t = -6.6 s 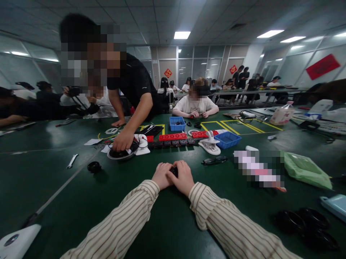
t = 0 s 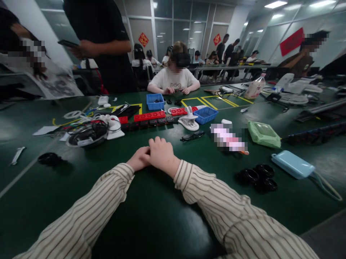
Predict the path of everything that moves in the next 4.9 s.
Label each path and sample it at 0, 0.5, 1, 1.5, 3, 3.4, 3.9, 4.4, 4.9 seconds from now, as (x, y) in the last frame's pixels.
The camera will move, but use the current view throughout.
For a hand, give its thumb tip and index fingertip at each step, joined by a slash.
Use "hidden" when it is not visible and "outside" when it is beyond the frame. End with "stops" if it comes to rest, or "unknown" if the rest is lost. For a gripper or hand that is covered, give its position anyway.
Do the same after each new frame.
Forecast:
black plastic ring base: hidden (140, 151) (73, 160) (61, 159) (54, 159) stops
black plastic threaded ring: hidden (159, 140) (162, 141) (161, 141) (142, 153) (84, 160) (54, 159) (58, 158) (63, 159)
left hand: (156, 158)/(155, 154) (146, 155)/(142, 149) (83, 160)/(77, 166) (72, 159)/(58, 156) (145, 157)/(145, 148) (93, 161)/(87, 156) (60, 158)/(49, 153) (67, 157)/(53, 152) (144, 175)/(144, 158)
right hand: (140, 153)/(150, 146) (155, 139)/(157, 136) (155, 141)/(162, 138) (153, 142)/(160, 138) (156, 142)/(159, 136) (155, 143)/(157, 139) (155, 143)/(156, 140) (155, 143)/(156, 141) (158, 142)/(158, 139)

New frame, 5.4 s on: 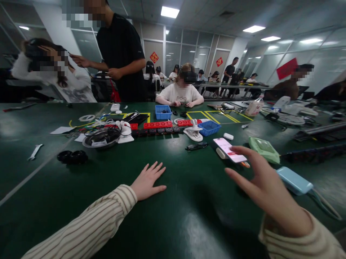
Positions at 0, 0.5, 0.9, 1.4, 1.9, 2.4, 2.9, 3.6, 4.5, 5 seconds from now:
black plastic ring assembly: (248, 189) (249, 189) (203, 167) (145, 160) (153, 157) (153, 157) (154, 158) (155, 158) (154, 159) (153, 161)
right hand: (225, 171)/(226, 150) (249, 190)/(249, 182) (199, 172)/(203, 168) (144, 165)/(147, 156) (152, 160)/(153, 152) (149, 159)/(153, 152) (152, 158)/(153, 152) (149, 158)/(156, 154) (148, 160)/(155, 155) (152, 161)/(150, 156)

